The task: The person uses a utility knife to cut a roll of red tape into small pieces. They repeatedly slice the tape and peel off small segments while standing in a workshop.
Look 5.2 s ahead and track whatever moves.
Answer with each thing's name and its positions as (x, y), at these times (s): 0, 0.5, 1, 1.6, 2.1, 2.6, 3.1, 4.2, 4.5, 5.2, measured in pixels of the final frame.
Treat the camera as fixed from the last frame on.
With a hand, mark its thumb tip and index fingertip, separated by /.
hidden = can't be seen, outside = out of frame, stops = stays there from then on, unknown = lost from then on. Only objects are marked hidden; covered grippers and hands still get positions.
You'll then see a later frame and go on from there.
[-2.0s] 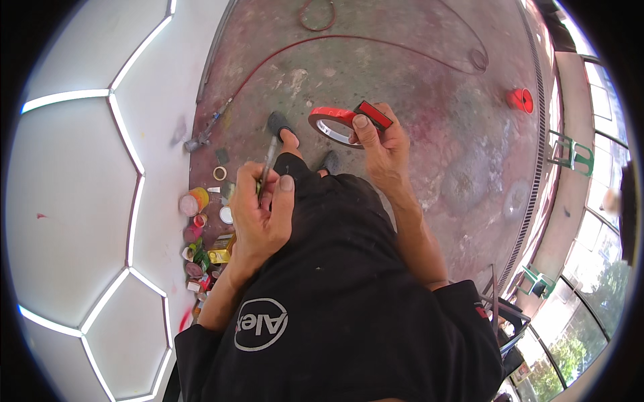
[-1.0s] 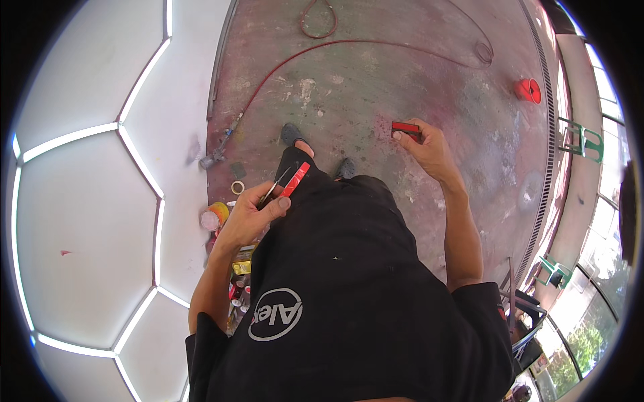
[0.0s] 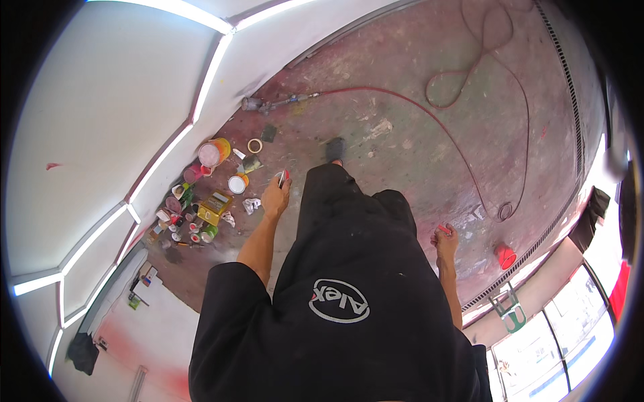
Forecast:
red tape roll: (285, 178) (269, 161) hidden hidden hidden hidden hidden hidden hidden hidden
slim metal utility knife: (280, 181) (329, 142) (387, 102) (575, 130) hidden hidden hidden hidden hidden hidden
small block with red tape: (445, 230) (462, 219) (510, 195) (576, 146) (596, 93) hidden hidden hidden hidden hidden
left hand: (289, 179)/(280, 181) (286, 163)/(268, 161) (398, 104)/(390, 109) (577, 139)/(573, 139) (597, 89)/(595, 90) unknown
right hand: (437, 229)/(446, 223) (455, 217)/(462, 212) (512, 192)/(512, 190) (577, 144)/(576, 143) (598, 135)/(589, 130) unknown

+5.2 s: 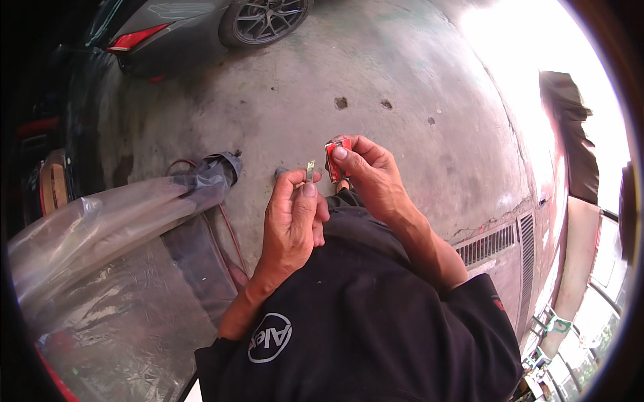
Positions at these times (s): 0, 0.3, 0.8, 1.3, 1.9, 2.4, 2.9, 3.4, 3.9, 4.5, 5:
slim metal utility knife: (310, 175) (302, 141) (303, 130) (305, 123) (307, 119) (307, 116) (305, 118) (305, 121) (305, 122) (302, 121) (300, 125)
small block with red tape: (337, 160) (326, 139) (325, 126) (324, 121) (326, 117) (326, 114) (323, 115) (322, 117) (324, 119) (319, 118) (316, 123)
left hand: (308, 184)/(318, 177) (300, 148)/(308, 147) (300, 137)/(307, 135) (302, 130)/(308, 133) (307, 126)/(313, 129) (306, 121)/(312, 124) (303, 123)/(310, 127) (303, 127)/(307, 127) (304, 138)/(300, 117) (292, 132)/(293, 109) (289, 136)/(292, 114)
right hand: (340, 148)/(330, 150) (327, 122)/(318, 127) (319, 113)/(313, 115) (319, 108)/(312, 111) (320, 105)/(315, 107) (319, 103)/(315, 104) (315, 104)/(311, 106) (314, 109)/(309, 110) (316, 109)/(312, 110) (312, 106)/(308, 108) (311, 111)/(305, 111)

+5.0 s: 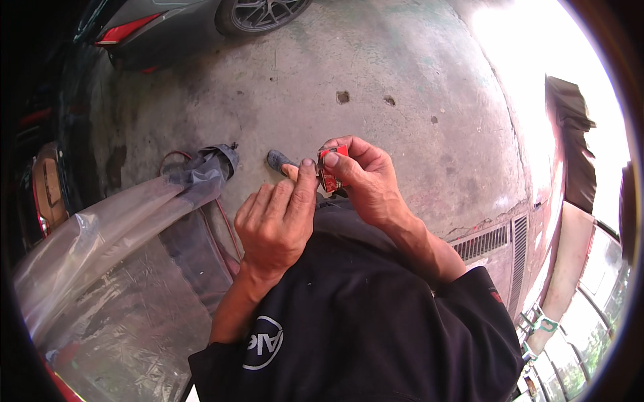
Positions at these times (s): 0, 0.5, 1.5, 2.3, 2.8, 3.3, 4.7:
slim metal utility knife: (316, 171) (309, 174) (307, 174) (306, 175) (309, 171) (303, 171) (276, 214)
small block with red tape: (333, 168) (330, 170) (328, 171) (327, 173) (328, 172) (323, 174) (310, 179)
left hand: (303, 180)/(309, 160) (307, 187)/(307, 170) (305, 186)/(306, 167) (305, 187)/(302, 169) (290, 186)/(300, 165) (284, 185)/(294, 163) (280, 173)/(294, 172)
right hand: (329, 156)/(321, 152) (326, 158)/(318, 154) (324, 158)/(319, 156) (321, 162)/(314, 157) (322, 162)/(316, 159) (322, 164)/(311, 159) (314, 172)/(306, 154)

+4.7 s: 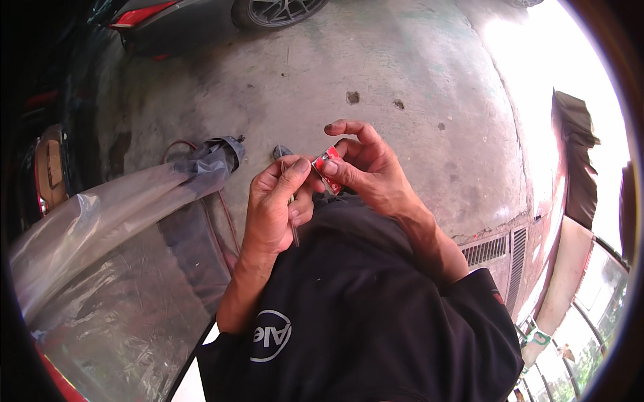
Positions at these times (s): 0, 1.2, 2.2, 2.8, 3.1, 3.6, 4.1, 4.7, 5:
slim metal utility knife: (290, 203) (290, 190) (288, 200) (277, 199) (280, 198) (294, 198) (282, 185) (302, 173) (314, 175)
small block with red tape: (327, 170) (313, 150) (310, 169) (292, 163) (296, 166) (317, 176) (329, 164) (342, 169) (343, 170)
red tape scrap: hidden hidden (313, 159) (389, 108) hidden hidden hidden hidden hidden
left hand: (297, 162)/(311, 162) (294, 153)/(308, 145) (301, 171)/(310, 161) (257, 165)/(299, 153) (257, 164)/(309, 157) (287, 173)/(316, 169) (296, 165)/(307, 161) (299, 180)/(312, 176) (311, 181)/(320, 183)
right hand: (333, 163)/(325, 145) (331, 172)/(325, 157) (329, 183)/(329, 174) (395, 116)/(391, 111) (396, 127)/(398, 128) (327, 170)/(317, 158) (331, 155)/(327, 156) (337, 160)/(331, 160) (334, 160)/(330, 162)

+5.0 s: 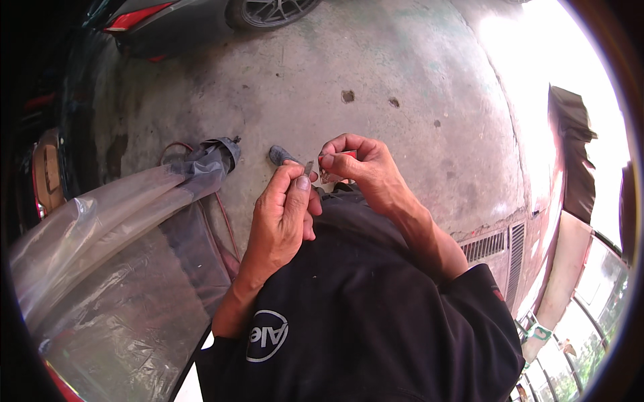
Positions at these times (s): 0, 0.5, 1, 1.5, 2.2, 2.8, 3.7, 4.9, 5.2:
slim metal utility knife: (307, 172) (314, 170) (315, 168) (317, 164) (318, 168) (314, 163) (312, 160) (308, 166) (308, 166)
left hand: (304, 178)/(314, 180) (309, 175)/(319, 177) (310, 174)/(321, 176) (311, 171)/(322, 172) (311, 181)/(310, 162) (299, 178)/(304, 155) (308, 169)/(312, 156) (304, 177)/(303, 158) (302, 180)/(302, 159)
right hand: (327, 157)/(323, 159) (329, 156)/(325, 157) (329, 158)/(324, 157) (330, 156)/(326, 155) (328, 160)/(323, 158) (331, 158)/(321, 156) (333, 147)/(322, 146) (326, 156)/(315, 154) (326, 158)/(316, 153)

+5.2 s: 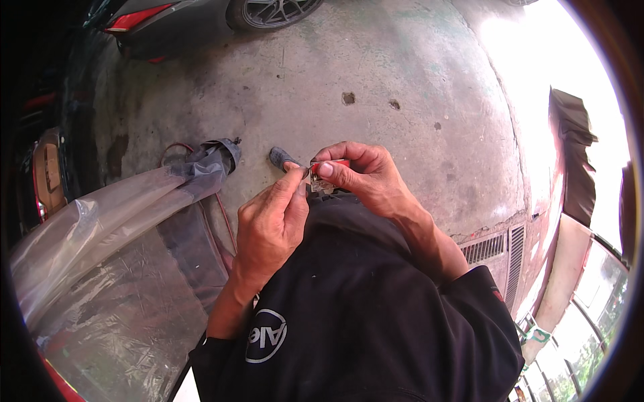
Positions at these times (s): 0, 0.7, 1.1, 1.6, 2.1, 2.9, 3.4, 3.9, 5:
slim metal utility knife: (306, 175) (305, 176) (306, 173) (308, 169) (300, 165) (302, 160) (303, 159) hidden hidden
small block with red tape: (328, 176) (327, 178) (328, 174) (328, 173) (322, 158) (318, 162) (318, 162) (314, 162) (302, 163)
left hand: (300, 189)/(300, 168) (299, 190)/(299, 168) (299, 187)/(300, 166) (294, 185)/(300, 162) (294, 176)/(296, 158) (295, 170)/(298, 150) (294, 170)/(298, 149) (303, 160)/(296, 159) (297, 169)/(289, 180)
right hand: (324, 167)/(314, 162) (322, 171)/(312, 164) (321, 168)/(312, 163) (323, 165)/(314, 160) (329, 151)/(317, 149) (329, 154)/(310, 151) (327, 155)/(310, 151) (323, 163)/(314, 152) (317, 162)/(300, 152)

